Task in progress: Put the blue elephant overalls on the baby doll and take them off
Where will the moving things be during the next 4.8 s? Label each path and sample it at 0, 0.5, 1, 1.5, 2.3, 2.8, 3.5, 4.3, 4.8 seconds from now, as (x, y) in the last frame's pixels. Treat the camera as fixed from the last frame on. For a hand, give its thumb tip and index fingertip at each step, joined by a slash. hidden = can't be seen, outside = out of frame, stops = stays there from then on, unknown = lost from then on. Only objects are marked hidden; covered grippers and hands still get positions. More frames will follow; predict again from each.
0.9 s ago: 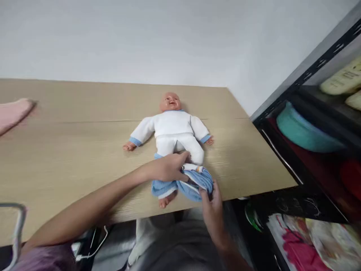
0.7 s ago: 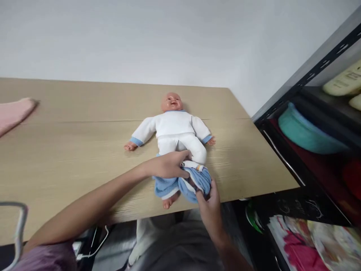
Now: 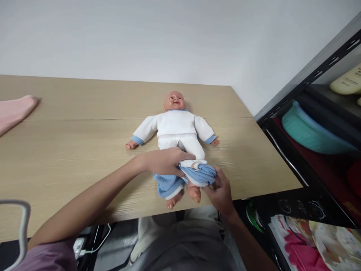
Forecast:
blue elephant overalls: (187, 177) (184, 172) (179, 163) (179, 159) (179, 153) (177, 154) (179, 150) (178, 152) (178, 148)
left hand: (187, 175)/(187, 173) (179, 174)/(176, 159) (166, 159)/(170, 153) (165, 146)/(162, 142) (156, 135)/(154, 139) (163, 131)/(160, 132) (158, 134)/(159, 135) (160, 143)/(163, 138) (158, 129)/(161, 130)
right hand: (201, 181)/(204, 170) (203, 173)/(204, 164) (192, 149)/(194, 145) (191, 136)/(192, 136) (196, 133)/(192, 132) (192, 133)/(195, 135) (197, 130)/(194, 129) (196, 142)/(194, 141) (197, 132)/(193, 130)

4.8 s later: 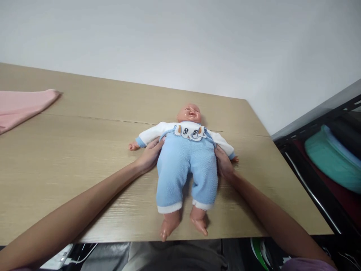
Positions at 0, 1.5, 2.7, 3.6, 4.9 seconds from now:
left hand: (170, 139)/(172, 139) (165, 131)/(164, 138) (160, 138)/(161, 138) (154, 127)/(155, 131) (179, 117)/(177, 121)
right hand: (211, 147)/(206, 144) (207, 141)/(209, 147) (151, 134)/(144, 131) (168, 130)/(174, 135) (188, 119)/(188, 124)

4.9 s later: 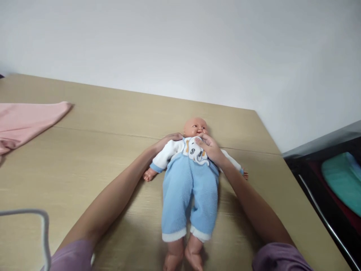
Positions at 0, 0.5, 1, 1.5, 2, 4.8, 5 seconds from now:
left hand: (186, 134)/(183, 138) (176, 136)/(179, 135) (219, 154)/(215, 152) (221, 165)/(222, 161) (223, 164)/(222, 162) (204, 146)/(208, 139) (203, 146)/(208, 140)
right hand: (195, 140)/(195, 142) (214, 148)/(216, 145) (237, 173)/(241, 163) (217, 161)/(217, 153) (217, 170)/(215, 155) (213, 144)/(209, 148) (217, 159)/(215, 148)

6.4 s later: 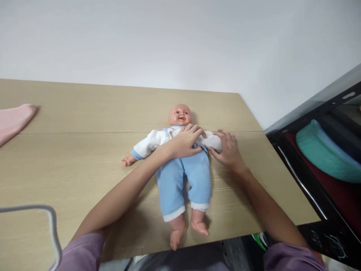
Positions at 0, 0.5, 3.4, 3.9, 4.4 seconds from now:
baby doll in white outfit: (182, 159) (181, 157) hidden hidden (158, 145)
blue elephant overalls: (184, 170) (183, 168) (129, 162) (131, 162) (154, 164)
left hand: (200, 147)/(204, 139) (207, 136)/(206, 128) unknown
right hand: (209, 147)/(214, 136) (221, 141)/(230, 130) (162, 155)/(164, 154) (170, 149)/(170, 149) (204, 158)/(205, 156)

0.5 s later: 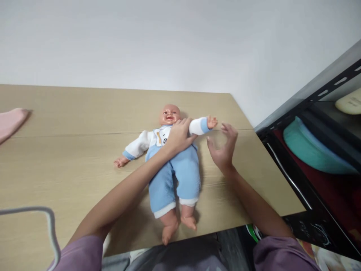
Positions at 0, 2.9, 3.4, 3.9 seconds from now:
baby doll in white outfit: (174, 156) hidden hidden (150, 145)
blue elephant overalls: (175, 166) (121, 161) (124, 162) (145, 163)
right hand: (211, 139)/(218, 128) (154, 154)/(156, 154) (163, 148)/(163, 148) (196, 156)/(197, 154)

